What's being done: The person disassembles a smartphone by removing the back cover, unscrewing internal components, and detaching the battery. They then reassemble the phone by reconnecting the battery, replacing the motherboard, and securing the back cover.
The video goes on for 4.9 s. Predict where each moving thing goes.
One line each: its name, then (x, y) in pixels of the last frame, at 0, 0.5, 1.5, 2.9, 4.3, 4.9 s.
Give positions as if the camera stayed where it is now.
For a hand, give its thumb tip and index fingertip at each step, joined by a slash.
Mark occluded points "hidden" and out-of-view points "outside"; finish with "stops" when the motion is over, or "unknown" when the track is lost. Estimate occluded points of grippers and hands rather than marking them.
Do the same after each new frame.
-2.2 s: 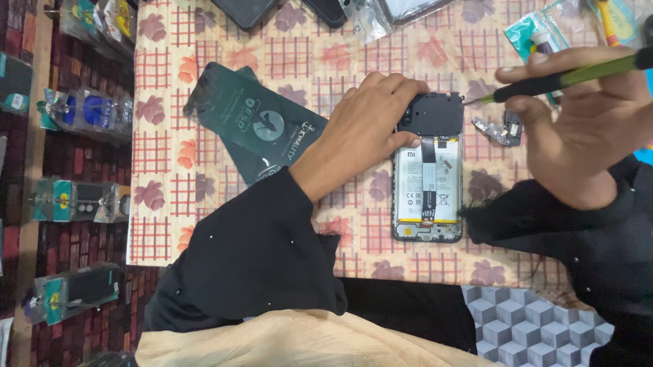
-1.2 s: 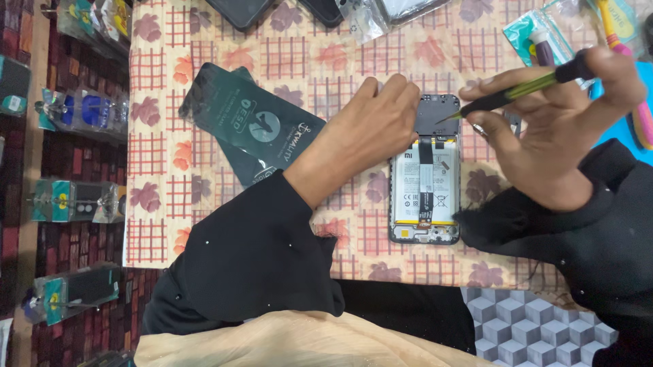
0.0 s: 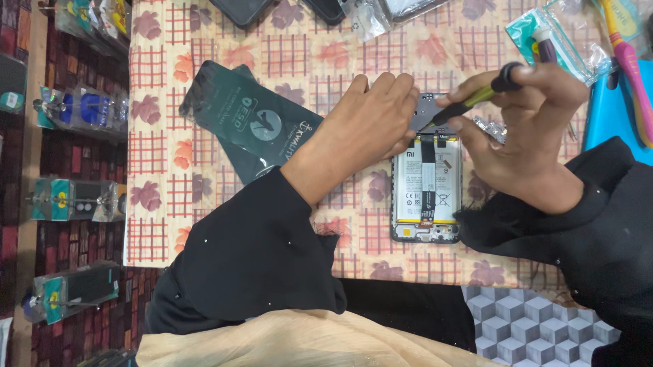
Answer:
green and black screwdriver: (473, 99) (578, 77) (524, 154) (496, 157) (495, 99) (536, 120)
black motherboard cover: (426, 112) (432, 115) (358, 79) (344, 84) stops
left hand: (408, 137)/(406, 89) (409, 134)/(405, 90) (334, 98)/(329, 62) (405, 158)/(424, 117) (399, 123)/(420, 94) (414, 136)/(414, 90)
right hand: (451, 110)/(512, 67) (525, 94)/(629, 53) (493, 159)/(494, 142) (470, 161)/(456, 149) (469, 99)/(472, 77) (512, 103)/(496, 110)

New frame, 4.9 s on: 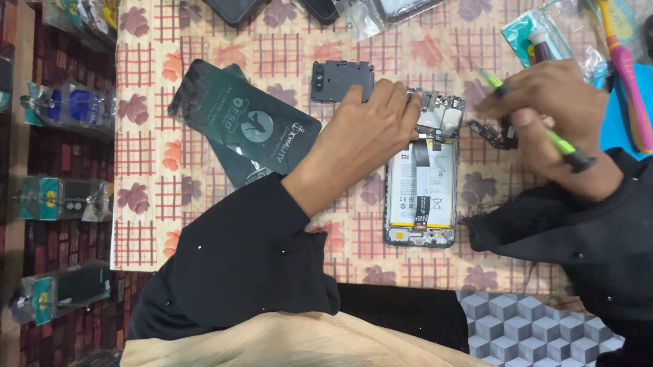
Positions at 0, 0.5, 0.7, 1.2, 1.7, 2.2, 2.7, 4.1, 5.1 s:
green and black screwdriver: (537, 122) (527, 166) (529, 162) (508, 180) (498, 185) (524, 123) (526, 120) (476, 142) (620, 56)
phone motherboard: (437, 115) (438, 117) (438, 116) (438, 117) (438, 115) (440, 116) (445, 115) (446, 62) (446, 62)
white phone battery: (421, 186) (421, 186) (421, 186) (421, 186) (421, 186) (421, 186) (421, 186) (421, 186) (512, 53)
left hand: (412, 135)/(413, 88) (403, 124)/(420, 95) (403, 124)/(422, 91) (398, 122)/(420, 93) (399, 120)/(420, 93) (401, 118)/(418, 95) (417, 113)/(432, 98) (408, 131)/(408, 117) (391, 129)/(405, 119)
right hand: (513, 105)/(497, 111) (499, 154)/(504, 156) (499, 152)/(507, 158) (479, 179)/(493, 166) (474, 188)/(479, 166) (495, 138)/(491, 122) (478, 113)/(508, 96) (450, 143)/(448, 121) (551, 80)/(611, 45)

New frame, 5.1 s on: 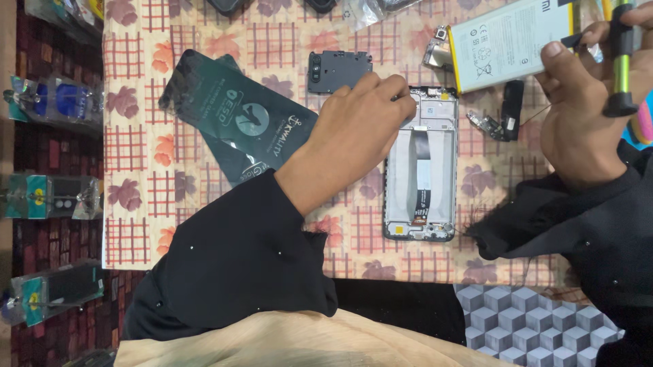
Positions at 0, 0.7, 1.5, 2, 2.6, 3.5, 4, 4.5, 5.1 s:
green and black screwdriver: (621, 46) (547, 42) (551, 47) (544, 50) (554, 66) (559, 72) (572, 79) (579, 95) (613, 65)
white phone battery: (512, 43) (460, 47) stops
left hand: (390, 122)/(404, 112) (438, 215)/(441, 193) (436, 201)/(444, 195) (431, 206)/(439, 196) (406, 95)/(427, 94) (378, 73)/(385, 67) (280, 37)/(286, 15) (320, 38)/(321, 15) (430, 223)/(452, 142)
right hand: (551, 70)/(612, 34) (507, 70)/(548, 37) (519, 79)/(554, 45) (515, 82)/(546, 52) (521, 78)/(555, 56) (521, 83)/(556, 61) (550, 83)/(564, 61) (542, 98)/(557, 77) (554, 97)/(563, 74)

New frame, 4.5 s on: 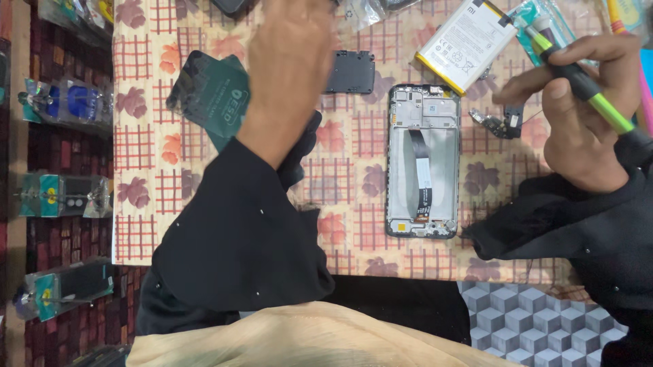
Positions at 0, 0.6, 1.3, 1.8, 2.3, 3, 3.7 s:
green and black screwdriver: (587, 90) (626, 55) outside (600, 46) (555, 59) stops
smartphone frame: (423, 161) (423, 155) (417, 135) (416, 135) (416, 136) (414, 154) (413, 157)
pink and yellow toothbrush: (618, 28) (618, 28) (618, 28) (618, 28) (630, 28) (476, 91) (493, 110)
left hand: (319, 31)/(320, 7) (433, 220)/(456, 137) (425, 195)/(441, 117) (423, 197)/(440, 120) (417, 208)/(406, 163) (419, 217)/(420, 205) (411, 238)/(422, 204)
right hand: (550, 91)/(568, 67) (563, 90)/(573, 65) (578, 50)/(589, 34) (579, 52)/(587, 35) (574, 62)/(578, 46) (502, 114)/(504, 101) (525, 105)/(523, 105)

